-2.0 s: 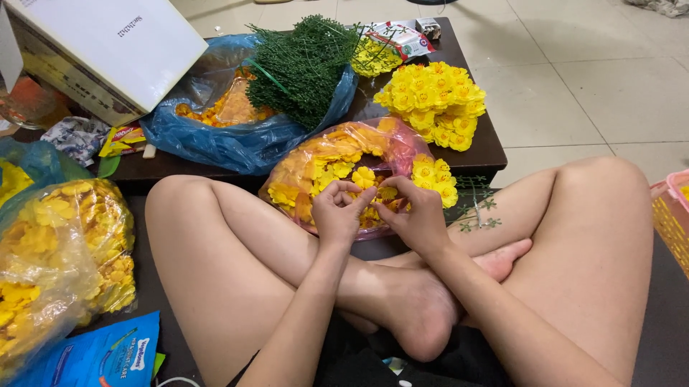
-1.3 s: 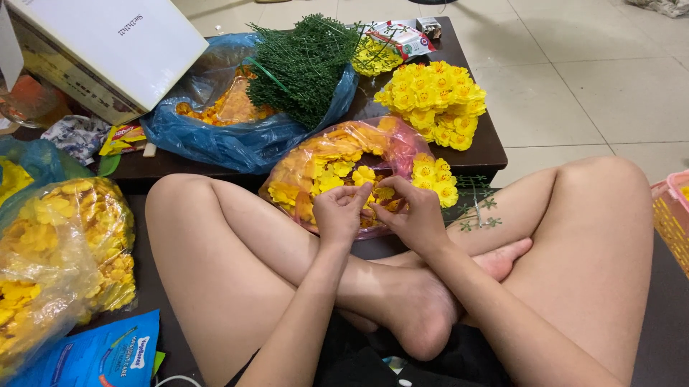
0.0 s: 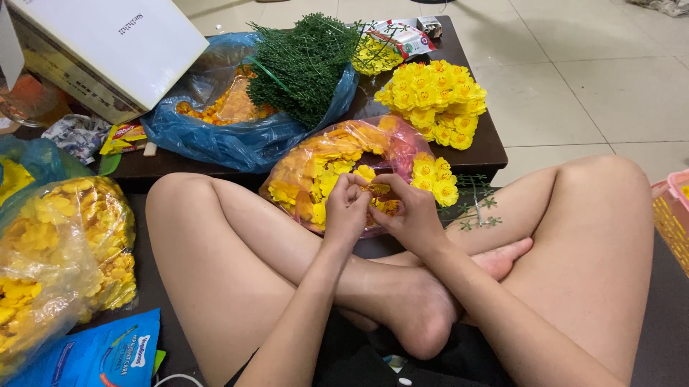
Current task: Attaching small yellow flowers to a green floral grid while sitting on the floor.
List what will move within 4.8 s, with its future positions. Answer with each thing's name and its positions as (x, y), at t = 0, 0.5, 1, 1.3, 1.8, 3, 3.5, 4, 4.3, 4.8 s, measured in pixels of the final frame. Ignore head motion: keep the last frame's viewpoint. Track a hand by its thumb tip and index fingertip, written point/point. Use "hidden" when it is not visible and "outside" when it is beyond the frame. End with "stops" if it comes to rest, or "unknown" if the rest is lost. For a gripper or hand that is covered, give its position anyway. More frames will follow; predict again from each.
small layered yellow flower: (380, 189) (385, 189) (402, 180) (401, 179) (400, 179) (402, 180) (404, 178) (386, 196) stops
yellow fabric petal piece: (366, 190) (370, 189) (375, 186) (376, 189) (379, 198) (377, 192) (369, 192) (375, 194) (376, 195) hidden
left hand: (364, 198)/(366, 187) (368, 193)/(368, 185) (380, 191)/(371, 189) (372, 194)/(371, 191) (373, 196)/(368, 192) (377, 193)/(369, 193) (362, 189)/(361, 190) (361, 192)/(360, 190) (372, 198)/(374, 189) (377, 201)/(382, 189)
right hand: (371, 211)/(373, 181) (375, 208)/(375, 181) (387, 197)/(402, 171) (380, 199)/(397, 172) (384, 199)/(399, 172) (386, 195)/(397, 171) (394, 181)/(395, 168) (376, 200)/(376, 192) (379, 205)/(382, 202) (384, 199)/(389, 195)

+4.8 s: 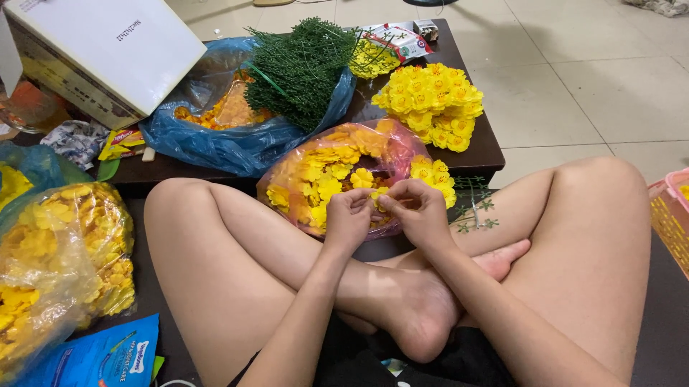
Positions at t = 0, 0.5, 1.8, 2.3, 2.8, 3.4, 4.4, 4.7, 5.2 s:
small layered yellow flower: (380, 197) (379, 198) (385, 199) (396, 196) (398, 191) (387, 197) (415, 185) (411, 183) (418, 181)
yellow fabric petal piece: hidden hidden hidden hidden hidden hidden hidden (373, 184) (390, 189)
left hand: (375, 203)/(380, 191) (374, 203)/(383, 191) (380, 210)/(379, 191) (376, 210)/(372, 193) (372, 208)/(368, 192) (378, 204)/(368, 194) (380, 209)/(372, 211) (369, 193)/(362, 187) (354, 191)/(358, 184)
right hand: (382, 201)/(386, 197) (382, 200)/(385, 195) (389, 203)/(394, 197) (394, 201)/(395, 198) (390, 192)/(396, 182) (376, 203)/(378, 193) (403, 183)/(409, 176) (395, 189)/(406, 172) (399, 196)/(418, 171)

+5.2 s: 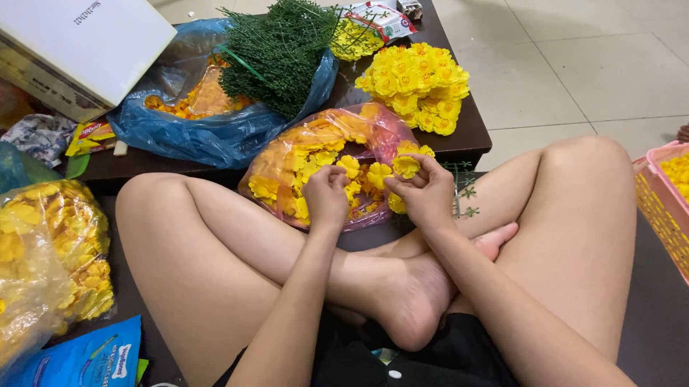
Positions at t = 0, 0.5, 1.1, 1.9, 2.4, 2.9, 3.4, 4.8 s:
yellow fabric petal piece: (378, 175) (374, 178) (375, 178) (371, 177) (355, 183) (369, 180) (372, 186) (369, 188)
left hand: (340, 178)/(345, 172) (368, 181)/(369, 181) (371, 177)/(361, 183) (378, 187)/(359, 180) (357, 193)/(348, 181) (373, 184)/(359, 173) (368, 186)/(364, 178) (374, 190)/(365, 171)
right hand: (387, 183)/(405, 156) (385, 180)/(403, 161) (380, 184)/(396, 160) (378, 180)/(393, 161) (397, 168)/(414, 157) (379, 183)/(390, 166) (381, 189)/(393, 170) (376, 189)/(393, 171)

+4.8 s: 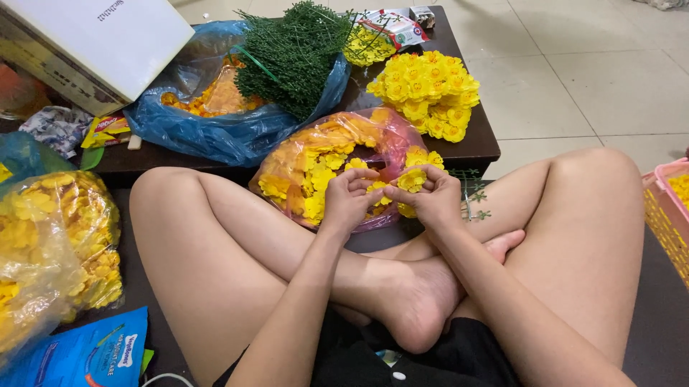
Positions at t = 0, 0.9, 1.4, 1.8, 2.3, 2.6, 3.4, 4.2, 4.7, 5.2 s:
small layered yellow flower: (411, 181) (413, 180) (414, 174) (412, 175) (412, 175) (414, 172) (408, 180) (417, 175) (403, 162) (404, 170)
yellow fabric petal piece: (379, 191) (389, 197) (389, 196) (387, 196) (386, 197) (388, 194) (386, 196) (391, 186) (380, 179) (378, 177)
left hand: (384, 194)/(375, 175) (385, 197)/(386, 190) (392, 187)/(386, 188) (389, 185)/(383, 187) (386, 182)/(381, 185) (390, 186)/(384, 187) (387, 192)/(387, 192) (385, 189)/(385, 195) (352, 175)/(353, 177) (369, 180)/(371, 184)
right hand: (387, 192)/(403, 175) (394, 192)/(409, 173) (395, 184)/(408, 169) (394, 184)/(406, 171) (392, 184)/(405, 169) (397, 179)/(407, 167) (393, 193)/(401, 174) (406, 187)/(412, 166) (394, 174)/(397, 156) (389, 179)/(413, 165)

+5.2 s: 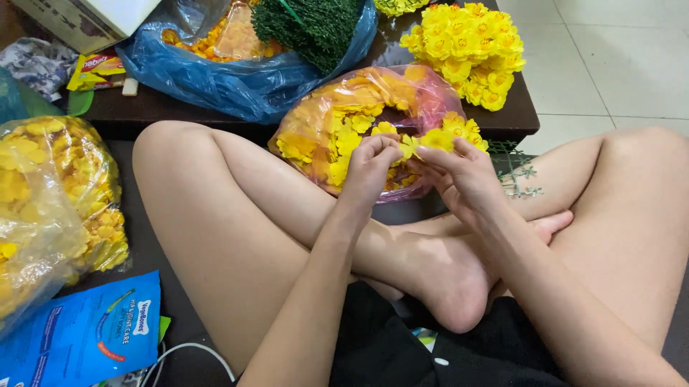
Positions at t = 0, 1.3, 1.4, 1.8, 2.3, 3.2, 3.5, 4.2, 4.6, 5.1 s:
green floral grid with yellow flowers: (487, 151) (487, 151) (487, 151) (487, 151) (487, 151) (487, 151) (487, 151) (450, 112) stops
small layered yellow flower: (436, 141) (420, 153) (418, 153) (419, 157) (425, 155) (451, 141) (509, 132) (447, 149) (441, 152) (448, 151)
left hand: (398, 149)/(400, 155) (399, 141)/(399, 139) (404, 144)/(405, 142) (410, 145)/(412, 142) (415, 151)/(418, 146) (402, 149)/(398, 159) (445, 172)/(442, 181) (434, 146)/(423, 139) (436, 152)/(426, 138) (433, 162)/(427, 145)
right hand: (421, 150)/(443, 135) (417, 163)/(423, 142) (415, 166)/(425, 151) (415, 166)/(424, 149) (418, 164)/(432, 154) (448, 144)/(454, 139) (507, 132)/(509, 128) (443, 160)/(455, 146) (441, 154)/(453, 152) (447, 155)/(457, 149)

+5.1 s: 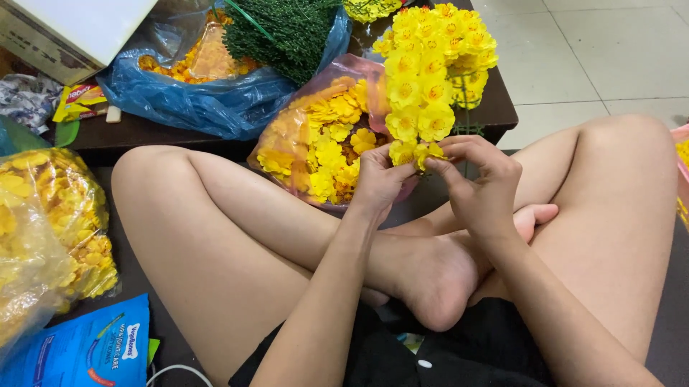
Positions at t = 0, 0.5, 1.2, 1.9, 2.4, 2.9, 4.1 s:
green floral grid with yellow flowers: (431, 108) (433, 110) (434, 116) (419, 122) stops
small layered yellow flower: (428, 155) (435, 158) (431, 165) (424, 166) stops
left hand: (419, 164)/(413, 147) (425, 169)/(416, 152) (419, 169)/(416, 153) (414, 168)/(409, 159) (418, 171)/(415, 161) (417, 171)/(417, 169) (415, 169)/(414, 156)
right hand: (427, 159)/(437, 153) (434, 162)/(444, 159) (431, 170)/(443, 166) (424, 169)/(436, 166) (430, 168)/(438, 167) (432, 170)/(439, 167) (426, 173)/(437, 167)

